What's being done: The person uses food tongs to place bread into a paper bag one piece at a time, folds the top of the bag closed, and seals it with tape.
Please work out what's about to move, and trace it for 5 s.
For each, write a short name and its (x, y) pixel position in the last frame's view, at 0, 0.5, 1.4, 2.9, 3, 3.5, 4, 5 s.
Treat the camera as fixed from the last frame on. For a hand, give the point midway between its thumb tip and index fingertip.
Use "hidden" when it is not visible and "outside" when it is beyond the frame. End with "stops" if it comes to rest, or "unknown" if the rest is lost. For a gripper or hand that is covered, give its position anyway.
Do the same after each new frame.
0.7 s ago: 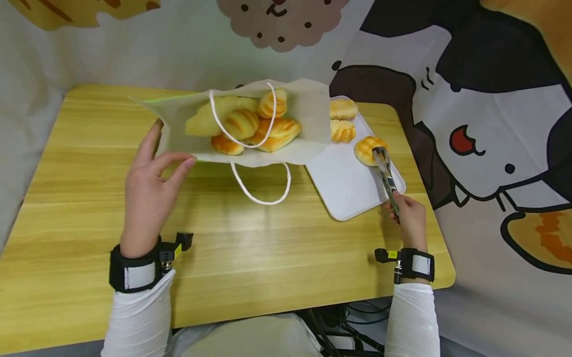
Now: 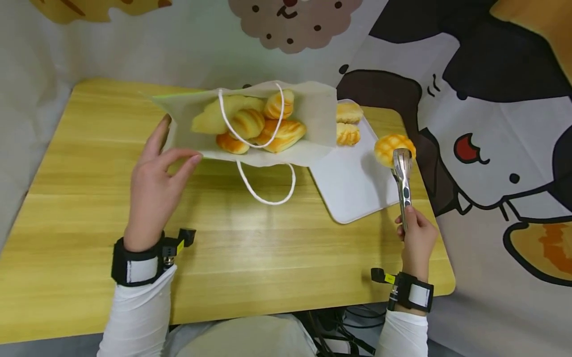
metal food tongs: (403, 184) (409, 169) (362, 154) (318, 150) (318, 150) (314, 150) (321, 148) (379, 144)
round crosshatched bun: (394, 151) (398, 123) (326, 107) (277, 131) (277, 131) (278, 132) (283, 134) (290, 137)
right hand: (410, 208) (417, 203) (392, 191) (341, 163) (340, 163) (338, 168) (346, 165) (405, 177)

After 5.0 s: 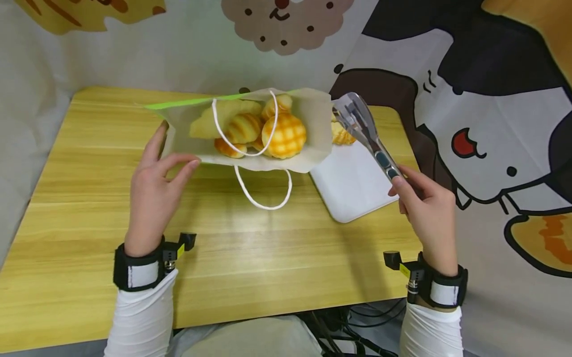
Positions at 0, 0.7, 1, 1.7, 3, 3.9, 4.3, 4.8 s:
metal food tongs: (372, 141) (388, 162) (382, 163) (370, 159) (361, 143) (371, 150) (401, 154) (427, 150)
twisted golden bread: (342, 134) (342, 134) (342, 134) (342, 134) (340, 121) (344, 125) (372, 122) (389, 103)
right hand: (399, 173) (400, 188) (396, 183) (384, 170) (372, 155) (381, 165) (408, 175) (437, 180)

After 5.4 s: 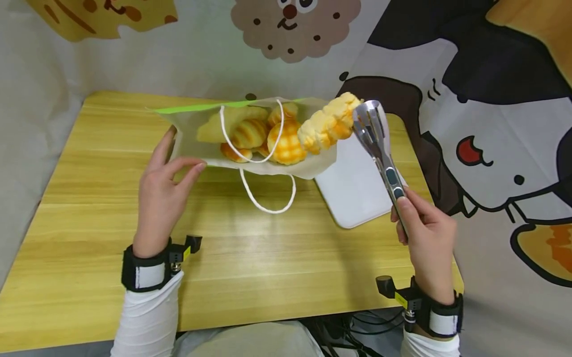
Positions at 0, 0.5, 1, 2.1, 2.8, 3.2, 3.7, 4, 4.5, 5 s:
green paper bag: (252, 137) (251, 140) (253, 140) (253, 141) (253, 141) (254, 140) (254, 133) (249, 126) (245, 117) (245, 111)
metal food tongs: (382, 159) (337, 162) (304, 152) (312, 151) (391, 161) (387, 164) (368, 153) (358, 148) (352, 142) (357, 142)
twisted golden bread: (329, 123) (291, 139) (260, 136) (244, 110) stops
left hand: (203, 165) (201, 166) (202, 165) (201, 164) (201, 163) (201, 162) (199, 158) (195, 152) (191, 146) (189, 143)
right hand: (403, 196) (361, 195) (325, 174) (335, 181) (401, 193) (399, 186) (380, 165) (370, 157) (363, 150) (366, 152)

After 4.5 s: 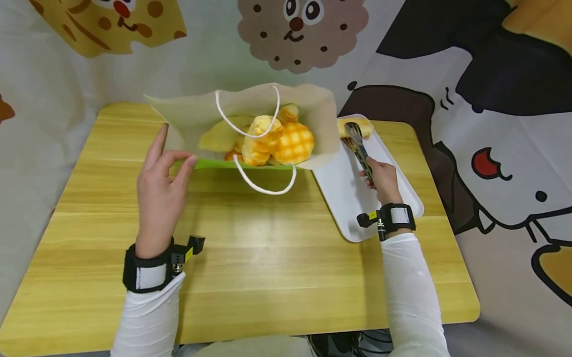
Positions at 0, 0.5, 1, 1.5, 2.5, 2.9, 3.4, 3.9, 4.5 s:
green paper bag: (248, 129) (248, 123) (245, 123) (243, 121) (239, 119) (239, 123) (231, 113) (234, 119) (234, 113)
metal food tongs: (360, 152) (365, 151) (393, 145) (417, 121) (288, 158) (258, 133) (235, 131) (241, 143) (353, 105)
long pale ridged bread: (355, 128) (360, 125) (389, 111) (410, 46) (219, 137) (208, 120) (202, 130) (216, 140) (197, 120)
left hand: (194, 158) (192, 156) (192, 155) (192, 153) (189, 157) (191, 163) (187, 164) (189, 160) (187, 138)
right hand: (372, 160) (375, 162) (403, 165) (435, 158) (336, 173) (296, 139) (264, 135) (278, 148) (389, 147)

